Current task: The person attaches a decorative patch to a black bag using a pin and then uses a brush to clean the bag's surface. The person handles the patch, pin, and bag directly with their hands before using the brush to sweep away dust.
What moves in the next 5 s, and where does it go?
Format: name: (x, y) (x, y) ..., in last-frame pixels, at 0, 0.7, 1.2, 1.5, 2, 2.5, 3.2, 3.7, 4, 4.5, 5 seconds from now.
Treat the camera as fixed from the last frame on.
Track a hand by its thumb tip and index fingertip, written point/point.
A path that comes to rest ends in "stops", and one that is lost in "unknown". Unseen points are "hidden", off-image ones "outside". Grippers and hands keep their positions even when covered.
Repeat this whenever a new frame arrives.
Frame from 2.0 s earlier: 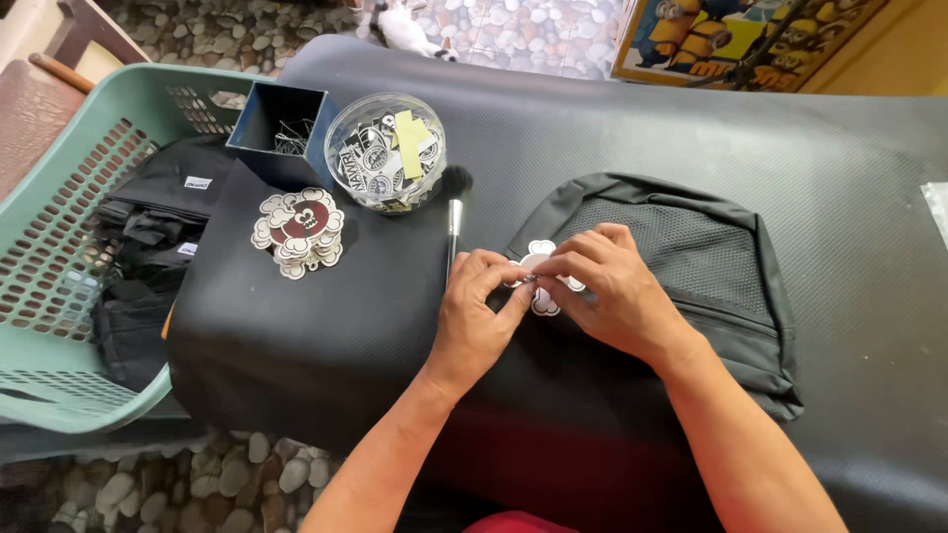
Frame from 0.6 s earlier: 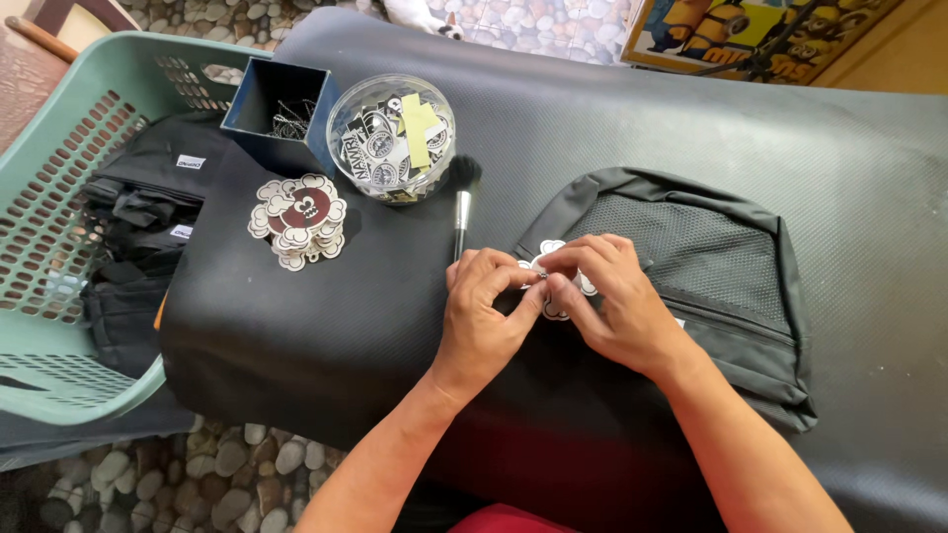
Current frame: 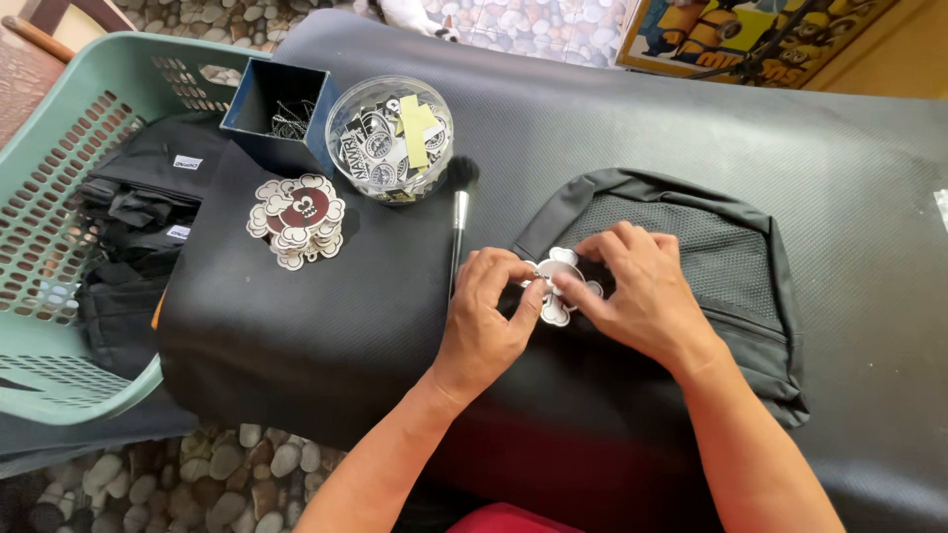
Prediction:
skull-and-crossbones patch with pin: (557, 284) (566, 267) stops
black bag with mesh pocket: (678, 292) (678, 292) (678, 292) (678, 292) (678, 292) (663, 274) stops
black makeup brush: (458, 230) (458, 230) (458, 230) (481, 240) (731, 184) (735, 205) (679, 237) (694, 238) (769, 227) (735, 228) (688, 224)
left hand: (542, 278)/(535, 280) (535, 287)/(534, 271) (466, 294)/(440, 262) (464, 291)/(452, 259) (583, 225)/(553, 208) (581, 207)/(549, 208) (569, 191)/(556, 204) (574, 197)/(556, 206) (576, 195)/(552, 213) (583, 203)/(559, 213) (584, 201)/(560, 211)
right hand: (557, 282)/(581, 253) (564, 322)/(560, 246) (573, 277)/(575, 225) (546, 296)/(536, 256) (719, 199)/(733, 187) (747, 215)/(753, 210) (678, 241)/(670, 232) (676, 240)/(676, 234) (789, 224)/(791, 228) (731, 225)/(726, 217) (691, 233)/(683, 219)

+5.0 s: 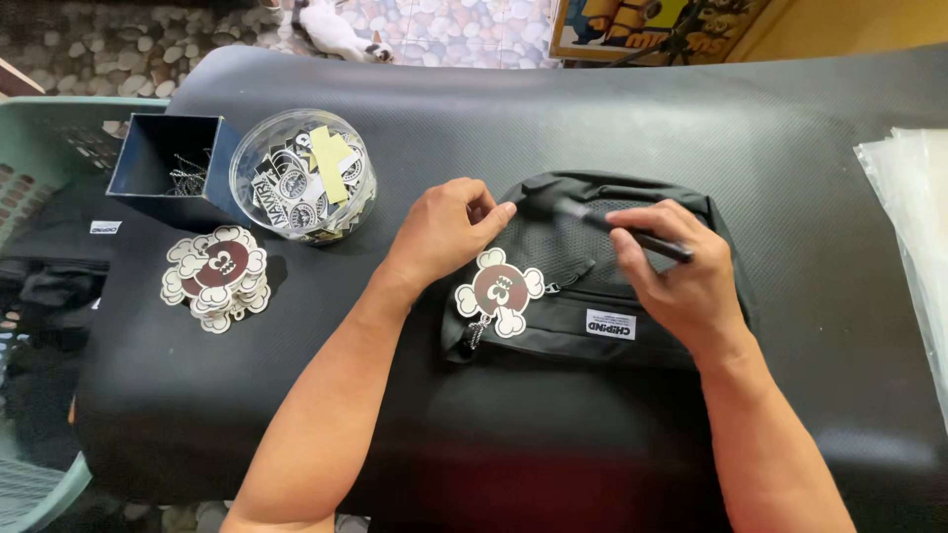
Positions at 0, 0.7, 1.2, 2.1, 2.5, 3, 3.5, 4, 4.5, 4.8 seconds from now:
skull-and-crossbones patch with pin: (501, 292) (501, 292) (501, 292) (523, 298) (524, 311) (533, 282) (522, 282) (522, 282) (531, 288) (541, 289)
black bag with mesh pocket: (600, 274) (609, 272) (618, 275) (626, 270) (626, 274) (626, 274) (621, 270) (630, 270) (639, 270) (648, 266)
black makeup brush: (609, 225) (727, 208) (815, 238) (729, 350) (631, 352) (769, 335) (625, 317) (614, 252) (719, 370) (738, 402)
left hand: (512, 212)/(492, 224) (521, 224)/(505, 209) (525, 232)/(520, 203) (536, 329)/(524, 274) (523, 305)/(524, 295) (543, 269)/(543, 266) (507, 204)/(511, 194) (507, 255)/(505, 226) (539, 293)/(525, 279) (555, 321)/(539, 291)
right hand: (616, 231)/(606, 219) (757, 189)/(747, 209) (840, 226)/(823, 239) (758, 356)/(752, 341) (655, 389)/(643, 350) (792, 361)/(790, 340) (650, 318)/(637, 304) (634, 253)/(625, 238) (762, 380)/(727, 371) (765, 426)/(740, 406)

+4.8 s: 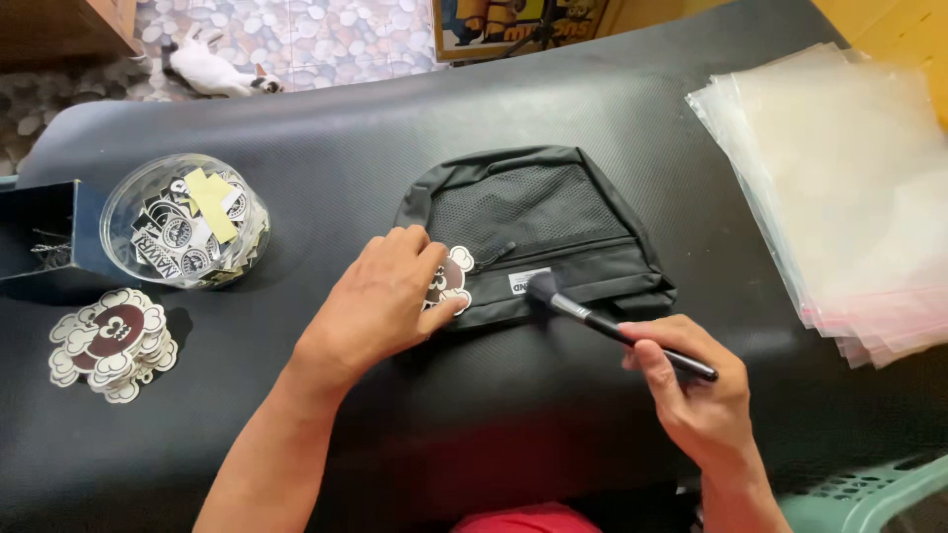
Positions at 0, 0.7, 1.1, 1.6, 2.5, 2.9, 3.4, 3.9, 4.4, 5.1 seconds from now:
black bag with mesh pocket: (526, 234) (533, 234) (533, 233) (537, 228) (507, 254) (482, 245) (479, 235) stops
black makeup brush: (619, 330) (738, 237) (763, 204) (717, 185) (698, 192) (591, 195) (546, 156) (568, 129) (505, 260) (580, 197)
left hand: (463, 303)/(441, 280) (484, 302)/(487, 289) (484, 308)/(493, 282) (531, 344)/(502, 268) (465, 232)/(456, 255) (441, 225)/(435, 225) (418, 220)/(407, 209) (414, 224)/(424, 221) stops
right hand: (642, 344)/(623, 333) (731, 262)/(727, 243) (708, 224)/(701, 224) (668, 225)/(697, 216) (617, 246)/(628, 239) (609, 229)/(591, 197) (563, 160)/(560, 154) (569, 94)/(594, 112) (493, 196)/(511, 235) (593, 150)/(614, 197)

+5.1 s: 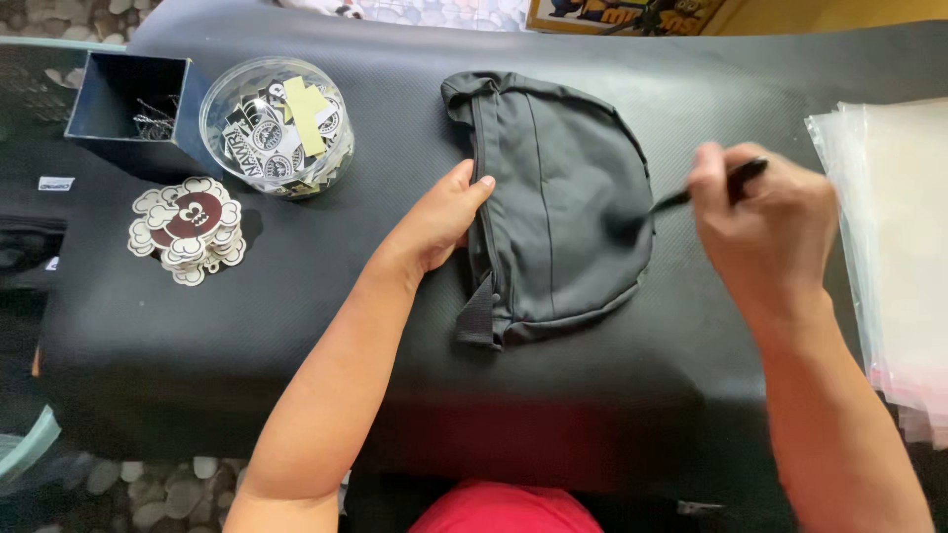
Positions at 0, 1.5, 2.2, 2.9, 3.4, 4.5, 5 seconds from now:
skull-and-crossbones patch with pin: hidden hidden (552, 155) (535, 171) (536, 169) (497, 126) (506, 124)
black bag with mesh pocket: (554, 209) (555, 211) (719, 262) (575, 274) (567, 268) stops
black makeup brush: (686, 195) (713, 203) (818, 140) (787, 181) (609, 186) (617, 112) (600, 213)
left hand: (493, 179)/(507, 179) (505, 191)/(510, 167) (556, 202)/(650, 200) (498, 216)/(483, 170) (505, 203)/(509, 176) (473, 152)/(479, 159) (478, 151)/(483, 143)
right hand: (718, 149)/(723, 203) (760, 123)/(733, 183) (729, 172)/(763, 165) (820, 135)/(788, 152) (641, 164)/(622, 173) (625, 140)/(621, 120) (632, 171)/(613, 200)

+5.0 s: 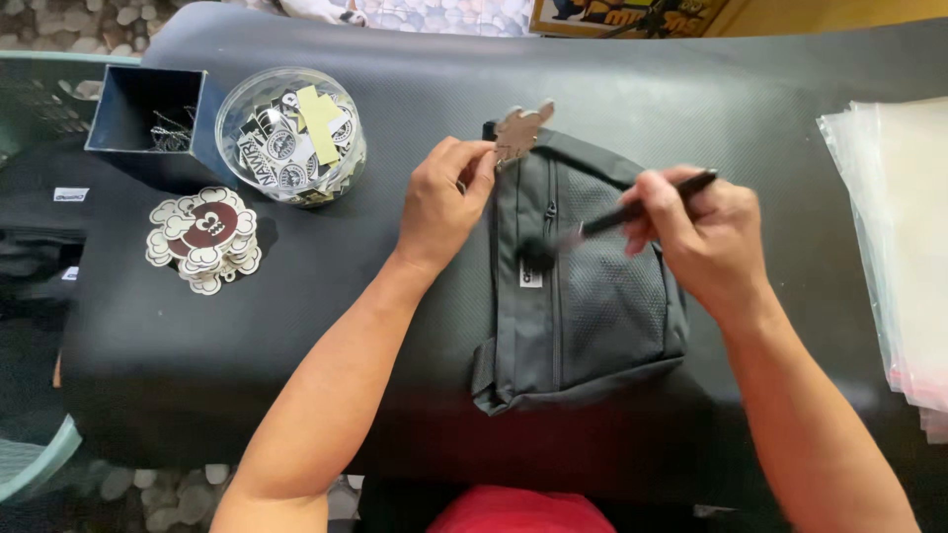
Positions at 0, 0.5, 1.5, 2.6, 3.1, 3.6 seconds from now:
skull-and-crossbones patch with pin: (520, 130) (546, 185) (545, 197) stops
black makeup brush: (616, 218) (660, 325) (615, 175) (768, 272) (606, 132) (682, 232)
left hand: (492, 157)/(496, 149) (508, 212)/(516, 199) (516, 216)/(512, 207) stops
right hand: (649, 175)/(630, 205) (659, 265)/(660, 311) (643, 148)/(621, 171) (812, 220)/(782, 257) (628, 141)/(616, 124) (680, 213)/(688, 226)

